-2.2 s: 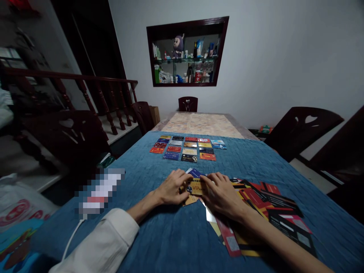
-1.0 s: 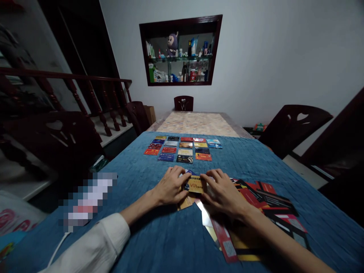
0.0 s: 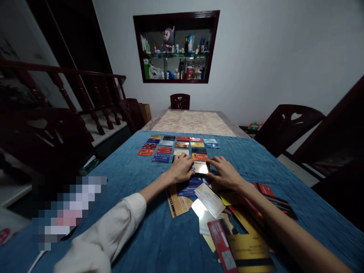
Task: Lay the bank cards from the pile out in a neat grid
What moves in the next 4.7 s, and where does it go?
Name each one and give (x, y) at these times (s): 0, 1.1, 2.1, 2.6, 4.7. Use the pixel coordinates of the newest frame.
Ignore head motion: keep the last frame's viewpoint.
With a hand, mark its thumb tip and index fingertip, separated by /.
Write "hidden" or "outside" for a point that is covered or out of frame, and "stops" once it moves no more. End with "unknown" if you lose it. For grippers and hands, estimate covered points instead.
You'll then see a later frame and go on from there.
dark blue card: (189, 187) (189, 187) (189, 187) (189, 187) (188, 180)
left hand: (194, 172)/(194, 166) (198, 170)/(195, 167) (195, 171)/(198, 168) (189, 186)/(192, 179) (183, 184)/(181, 189)
right hand: (208, 173)/(205, 163) (207, 169)/(206, 164) (208, 167)/(207, 163) (202, 174)/(200, 170) (199, 185)/(193, 187)

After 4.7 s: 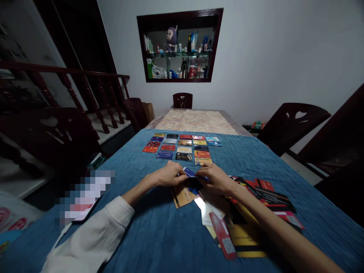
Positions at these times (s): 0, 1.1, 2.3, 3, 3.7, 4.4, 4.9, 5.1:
dark blue card: (191, 173) (194, 171) (191, 174) (191, 172) (190, 168) (177, 155) (166, 152) (164, 154)
left hand: (186, 178)/(184, 183) (182, 171)/(187, 172) (189, 173)/(192, 172) (183, 171)/(188, 169) (182, 170)/(187, 163) (171, 161)/(177, 149) (160, 157)/(165, 150) (159, 158)/(163, 153)
right hand: (201, 179)/(196, 181) (201, 177)/(198, 174) (196, 171)/(192, 171) (200, 175)/(194, 166) (201, 173)/(194, 162) (185, 162)/(183, 150) (173, 158)/(172, 151) (171, 158)/(171, 153)

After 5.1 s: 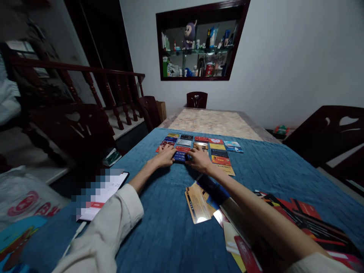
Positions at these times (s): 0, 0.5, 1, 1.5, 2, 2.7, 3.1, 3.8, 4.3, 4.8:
gold VIP card: (198, 205) (198, 205) (198, 205) (198, 205) (198, 205) (198, 205) (198, 205) (192, 202) (193, 198) (195, 197)
left hand: (173, 160)/(178, 154) (173, 161)/(178, 156) (173, 161)/(177, 156) (173, 161)/(177, 156) (173, 160)/(177, 157) (178, 164)/(182, 160) (203, 191)/(207, 184) (182, 206)/(193, 200) (183, 209)/(184, 206) (184, 209)/(184, 208)
right hand: (187, 161)/(186, 155) (186, 163)/(185, 157) (186, 163)/(185, 157) (186, 162)/(183, 157) (185, 162)/(184, 156) (205, 177)/(202, 171) (221, 190)/(217, 184) (189, 228)/(194, 203) (200, 221)/(199, 212) (203, 218)/(204, 208)

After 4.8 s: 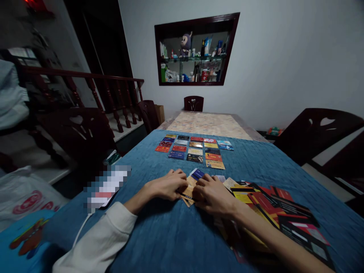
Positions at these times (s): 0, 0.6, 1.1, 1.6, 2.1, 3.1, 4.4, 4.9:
gold VIP card: (190, 188) (190, 188) (191, 183) (192, 183) (191, 184) (193, 177) (216, 160) (214, 162)
left hand: (180, 196)/(180, 195) (182, 194)/(184, 194) (181, 183)/(185, 186) (181, 182)/(185, 184) (181, 185)/(187, 184) (184, 177)/(190, 176) (208, 164)/(210, 157) (208, 166)/(208, 162)
right hand: (196, 203)/(197, 196) (200, 198)/(199, 196) (203, 186)/(199, 189) (203, 184)/(196, 182) (202, 188)/(196, 186) (201, 178)/(197, 171) (222, 165)/(219, 155) (221, 168)/(219, 159)

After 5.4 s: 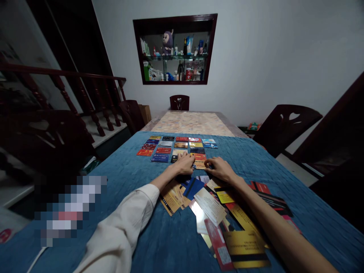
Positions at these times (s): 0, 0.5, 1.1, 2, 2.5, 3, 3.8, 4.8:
black card with silver back: (210, 206) (210, 206) (210, 206) (210, 206) (202, 202) (201, 201) (200, 202) (197, 188)
left hand: (192, 168)/(193, 165) (193, 168)/(196, 166) (192, 170)/(195, 169) (195, 206)/(205, 200) (191, 209)/(197, 203) (191, 209)/(193, 206) (189, 202)/(187, 204) (182, 189)/(191, 185)
right hand: (206, 168)/(205, 166) (207, 168)/(206, 167) (207, 168)/(206, 168) (208, 184)/(208, 186) (204, 218)/(206, 207) (206, 212)/(203, 202) (210, 205)/(204, 203) (211, 191)/(203, 183)

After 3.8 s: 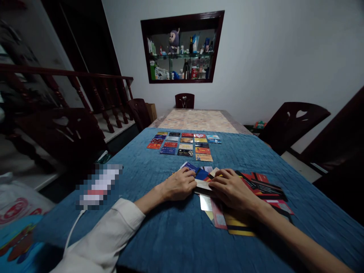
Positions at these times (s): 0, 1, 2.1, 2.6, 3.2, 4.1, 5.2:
black card with silver back: (204, 187) (202, 176) (201, 178) (201, 178) (196, 167) (193, 160) (187, 150)
left hand: (194, 186)/(193, 188) (188, 176)/(196, 173) (160, 171)/(163, 168) (108, 181)/(109, 184) (179, 174)/(182, 156) (184, 164)/(188, 153) (180, 154)/(183, 145)
right hand: (213, 188)/(207, 187) (214, 177)/(207, 171) (212, 178)/(204, 174) (212, 178)/(205, 173) (207, 168)/(200, 163) (199, 165)/(196, 154) (193, 154)/(191, 147)

